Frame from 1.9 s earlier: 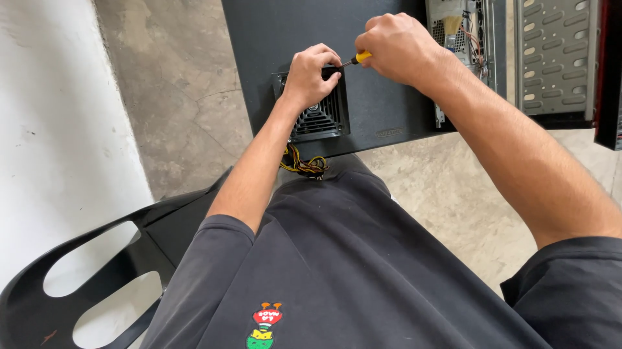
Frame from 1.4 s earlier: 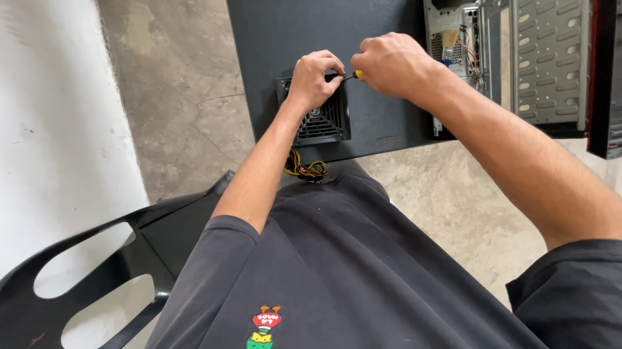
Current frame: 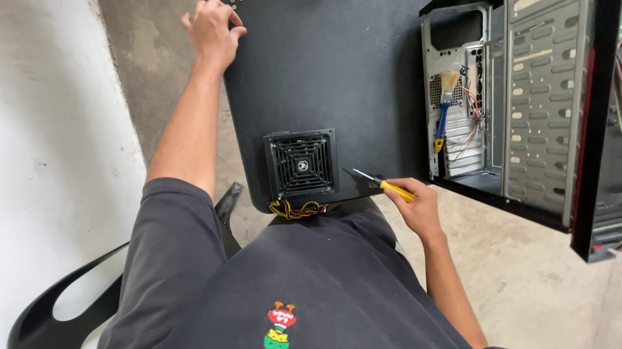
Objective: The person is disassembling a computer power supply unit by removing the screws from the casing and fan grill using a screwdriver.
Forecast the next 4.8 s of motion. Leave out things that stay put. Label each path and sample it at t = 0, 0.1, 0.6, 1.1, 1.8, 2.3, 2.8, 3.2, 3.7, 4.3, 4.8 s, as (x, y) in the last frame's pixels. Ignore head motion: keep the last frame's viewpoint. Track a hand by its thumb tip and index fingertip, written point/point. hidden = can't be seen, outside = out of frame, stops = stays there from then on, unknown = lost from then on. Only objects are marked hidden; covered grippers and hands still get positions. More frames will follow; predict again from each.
yellow-handled screwdriver: (386, 186) (387, 182) (386, 170) (375, 159) (296, 195) (297, 192) (294, 194) stops
left hand: (244, 29)/(238, 28) (246, 34)/(243, 32) (248, 38)/(244, 30) (289, 206)/(266, 121) (291, 195)/(274, 134) (292, 195)/(283, 179) (288, 190)/(286, 186) (286, 191)/(283, 188) stops
right hand: (385, 190)/(386, 184) (387, 186)/(388, 181) (384, 175)/(385, 169) (379, 166)/(384, 156) (290, 199)/(297, 194) (294, 196)/(297, 190) (293, 198)/(293, 191) (291, 194)/(292, 189) (290, 196)/(292, 191) stops

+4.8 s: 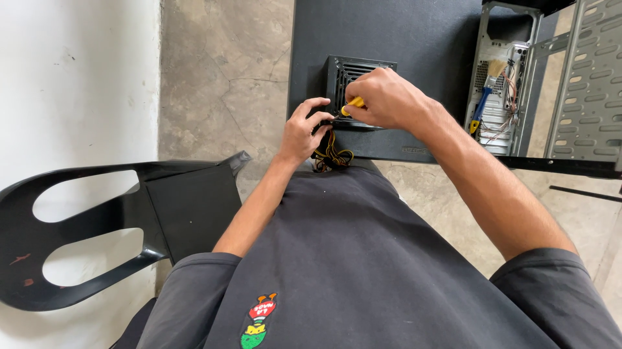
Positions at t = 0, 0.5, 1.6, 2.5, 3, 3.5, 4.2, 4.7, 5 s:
yellow-handled screwdriver: (351, 107) (341, 115) (338, 113) (339, 113) (339, 112) (341, 109) (341, 110) hidden hidden
left hand: (331, 124)/(331, 119) (331, 125)/(330, 120) (337, 117)/(339, 113) (331, 116)/(337, 116) (334, 117)/(343, 110) (336, 117)/(342, 110) (337, 117)/(335, 117) (340, 118)/(326, 117) (339, 120)/(331, 111)
right hand: (346, 108)/(350, 106) (341, 118)/(353, 110) (316, 126)/(363, 115) (338, 103)/(338, 108) (333, 101)/(359, 102) (334, 100)/(359, 98) (337, 101)/(361, 105) (329, 109)/(342, 107) (337, 104)/(348, 109)

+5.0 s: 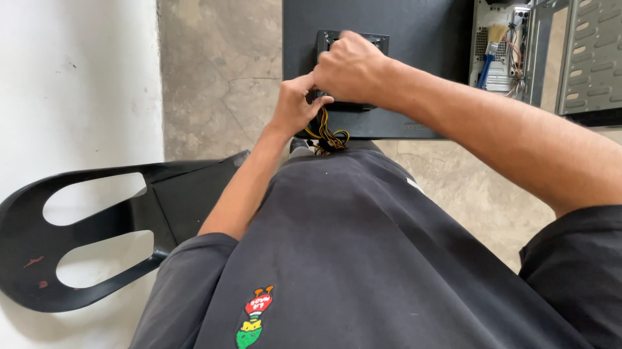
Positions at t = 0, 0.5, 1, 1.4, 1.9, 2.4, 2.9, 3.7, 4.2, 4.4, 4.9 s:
left hand: (334, 97)/(326, 88) (332, 100)/(317, 84) (323, 100)/(321, 95) (323, 102)/(316, 94) (324, 103)/(316, 100) (319, 98)/(320, 94) (321, 103)/(318, 102) (323, 101)/(315, 95) (322, 100)/(317, 98) (322, 99)/(317, 92) (315, 99)/(315, 95)
right hand: (331, 80)/(342, 84) (323, 78)/(316, 80) (331, 73)/(342, 77) (322, 81)/(318, 78) (330, 81)/(320, 78) (327, 87)/(333, 97) (329, 81)/(341, 86) (323, 83)/(332, 83) (328, 76)/(330, 78) (328, 80)/(324, 80) (323, 83)/(339, 93)

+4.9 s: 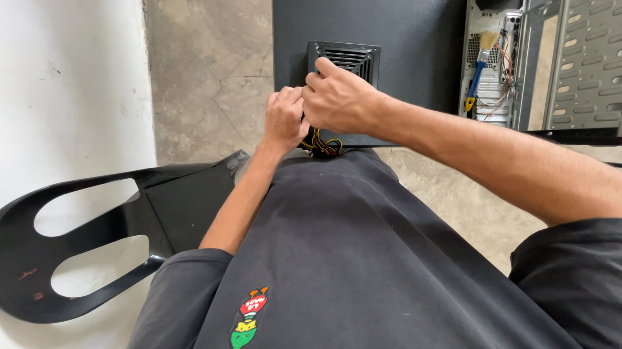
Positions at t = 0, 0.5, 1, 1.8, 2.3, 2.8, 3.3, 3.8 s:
yellow-handled screwdriver: hidden hidden (325, 98) (391, 96) (413, 100) (410, 82) (405, 92) (386, 97)
small silver screw: hidden hidden hidden (288, 48) outside outside hidden hidden
left hand: (306, 110)/(307, 105) (311, 112)/(312, 107) (319, 109)/(313, 110) (290, 50)/(274, 45) outside outside (378, 97)/(381, 94) (379, 110)/(380, 111)
right hand: (314, 98)/(330, 108) (322, 98)/(338, 108) (332, 84)/(336, 88) (406, 89)/(403, 92) (429, 96)/(422, 102) (428, 76)/(420, 83) (413, 91)/(413, 82) (384, 96)/(401, 98)

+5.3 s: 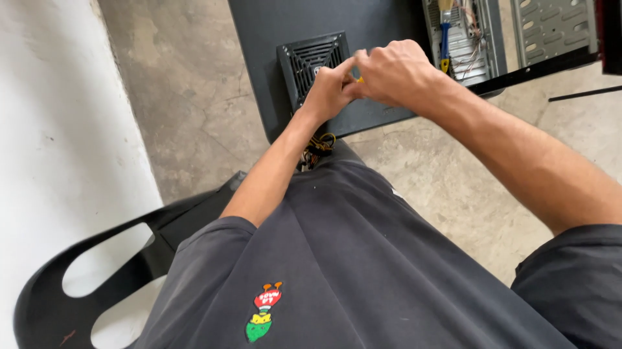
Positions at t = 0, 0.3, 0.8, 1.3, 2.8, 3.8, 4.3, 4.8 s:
yellow-handled screwdriver: (361, 80) (363, 80) (366, 82) (365, 83) hidden (387, 66) (385, 72) (384, 71)
small silver screw: hidden hidden (357, 95) hidden hidden (272, 5) outside outside
left hand: (369, 89)/(365, 54) (364, 89)/(368, 69) (352, 97)/(352, 93) (356, 94)/(353, 94) (356, 93)/(350, 94) (280, 2)/(275, 11) outside outside
right hand: (341, 94)/(370, 66) (348, 94)/(368, 65) (363, 98)/(361, 66) (362, 97)/(349, 65) (354, 88)/(385, 82) (396, 71)/(395, 68) (392, 75)/(392, 74) (392, 73)/(390, 73)

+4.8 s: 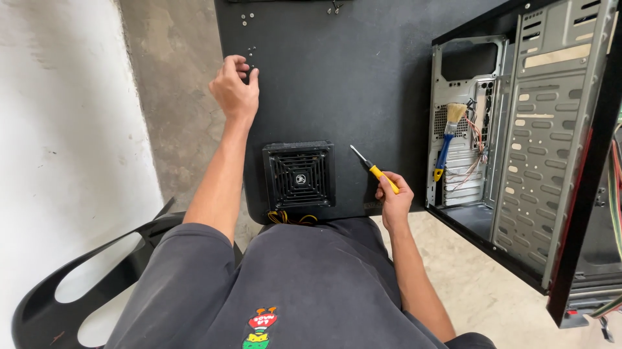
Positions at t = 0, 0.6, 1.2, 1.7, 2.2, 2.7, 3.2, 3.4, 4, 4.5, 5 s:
yellow-handled screwdriver: (375, 171) (377, 171) (356, 173) (355, 170) (315, 169) (305, 167) (301, 157) (306, 149) (311, 137) (295, 153) (298, 157)
black power supply unit with cables: (299, 176) (299, 176) (299, 176) (310, 182) (310, 195) (308, 191) (312, 187) stops
small silver screw: (252, 66) (254, 51) (256, 51) (256, 51) hidden hidden hidden hidden hidden hidden hidden
left hand: (255, 70)/(244, 64) (258, 53)/(242, 53) (278, 148)/(255, 134) (300, 186)/(274, 156) (304, 195)/(286, 157) (302, 196)/(283, 159) (306, 198)/(290, 157) (306, 197)/(292, 156) (306, 198)/(293, 157) (302, 181)/(291, 154) (293, 165)/(293, 162)
right hand: (381, 176)/(381, 174) (383, 177)/(382, 175) (352, 188)/(348, 189) (353, 183)/(359, 171) (311, 173)/(321, 161) (298, 172)/(311, 158) (300, 151)/(311, 163) (301, 140)/(315, 154) (302, 130)/(320, 137) (292, 156)/(305, 140) (287, 148)/(313, 147)

